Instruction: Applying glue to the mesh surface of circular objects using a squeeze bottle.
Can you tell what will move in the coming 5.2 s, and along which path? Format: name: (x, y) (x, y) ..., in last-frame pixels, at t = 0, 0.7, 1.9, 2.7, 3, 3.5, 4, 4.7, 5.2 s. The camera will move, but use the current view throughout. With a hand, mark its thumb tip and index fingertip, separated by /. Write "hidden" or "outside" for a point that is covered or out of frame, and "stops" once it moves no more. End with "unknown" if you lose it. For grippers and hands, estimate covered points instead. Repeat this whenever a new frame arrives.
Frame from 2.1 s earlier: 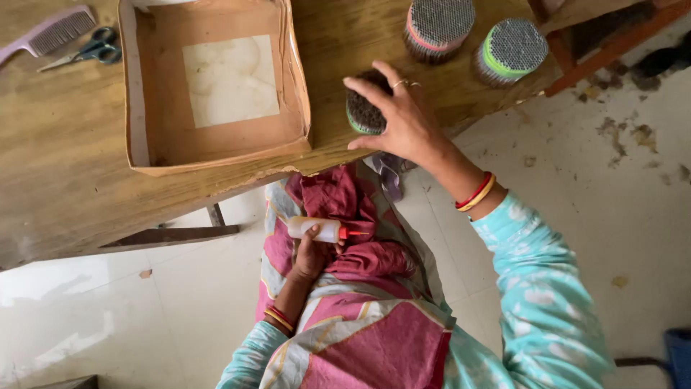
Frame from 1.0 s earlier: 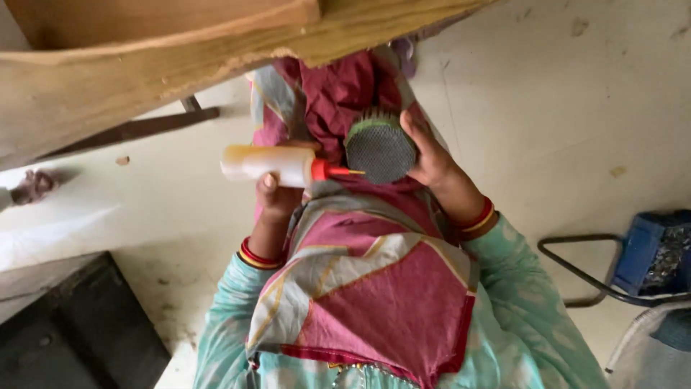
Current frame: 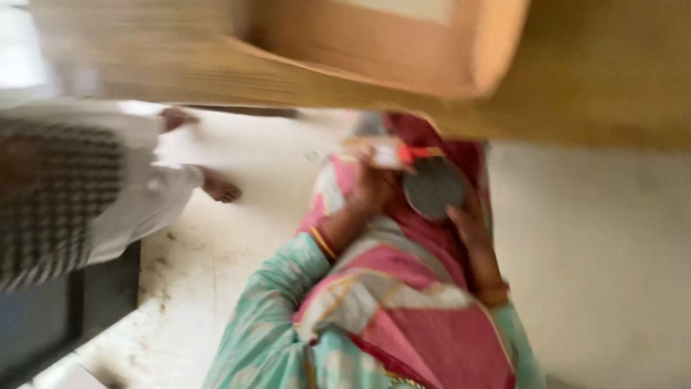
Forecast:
glue squeeze bottle with red nozzle: (378, 153) (376, 170) (380, 154) (372, 155) (374, 156) (358, 154) (363, 165) (369, 165) (400, 208)
round mesh-topped bundle with green band: (434, 188) (442, 190) (445, 190) (447, 167) (449, 171) (435, 174) (441, 170) (457, 177) (459, 178)
left hand: (361, 153)/(378, 144) (368, 166)/(393, 159) (368, 153)/(396, 144) (362, 155)/(397, 146) (361, 153)/(396, 146) (345, 151)/(380, 139) (356, 164)/(387, 154) (364, 169)/(387, 156) (417, 219)/(413, 179)
right hand: (448, 208)/(451, 173) (450, 200)/(462, 167) (437, 224)/(462, 168) (422, 195)/(470, 148) (423, 201)/(470, 150) (426, 208)/(459, 145) (419, 198)/(465, 144) (432, 205)/(479, 148) (437, 204)/(476, 153)

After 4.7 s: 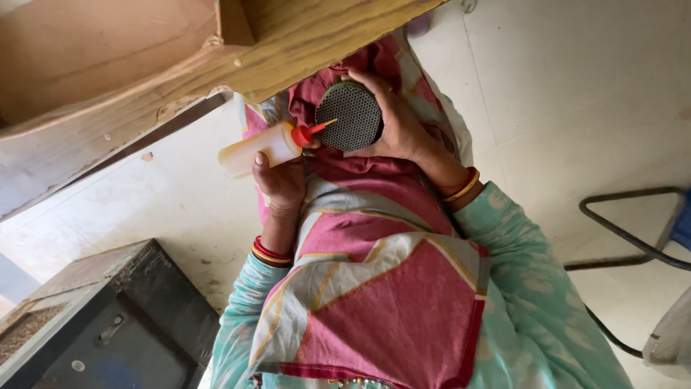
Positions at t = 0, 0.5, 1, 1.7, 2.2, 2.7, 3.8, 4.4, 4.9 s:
glue squeeze bottle with red nozzle: (265, 149) (312, 179) (332, 177) (340, 176) (342, 181) (347, 181) (346, 183) stops
left hand: (257, 158)/(281, 127) (330, 182)/(313, 139) (358, 173)/(338, 135) (368, 169)/(343, 134) (370, 174)/(344, 136) (373, 175)/(348, 137) (372, 177)/(348, 138) (371, 181)/(346, 144) (371, 183)/(346, 144)

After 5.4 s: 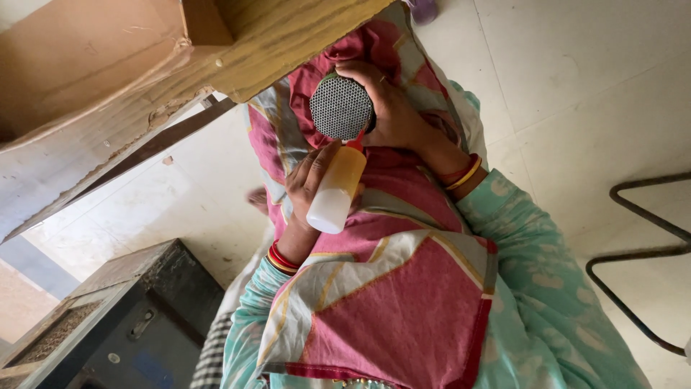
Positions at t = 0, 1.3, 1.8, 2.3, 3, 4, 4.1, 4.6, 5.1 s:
left hand: (362, 177)/(335, 142) (361, 170)/(328, 130) (364, 172)/(332, 131) (362, 167)/(331, 130) (363, 174)/(332, 138) stops

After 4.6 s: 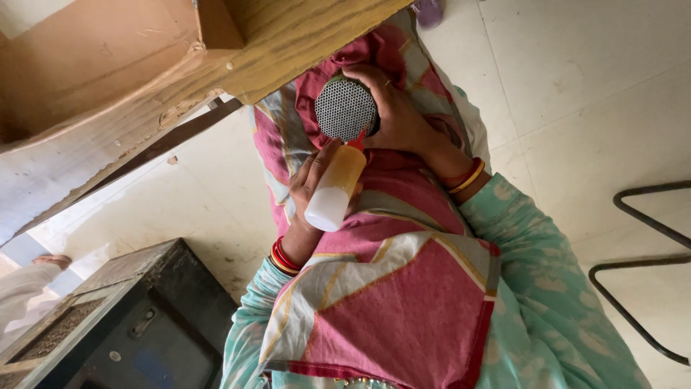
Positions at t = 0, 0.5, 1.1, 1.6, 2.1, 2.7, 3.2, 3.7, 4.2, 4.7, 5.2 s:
glue squeeze bottle with red nozzle: (336, 185) (338, 186) (336, 191) (337, 193) (331, 183) (339, 174) stops
left hand: (363, 177)/(336, 145) (363, 178)/(334, 141) (365, 185)/(334, 146) (365, 187)/(335, 148) (355, 177)/(329, 142) (366, 164)/(339, 129) (367, 168)/(339, 135) (368, 159)/(340, 128) (365, 164)/(336, 128) stops

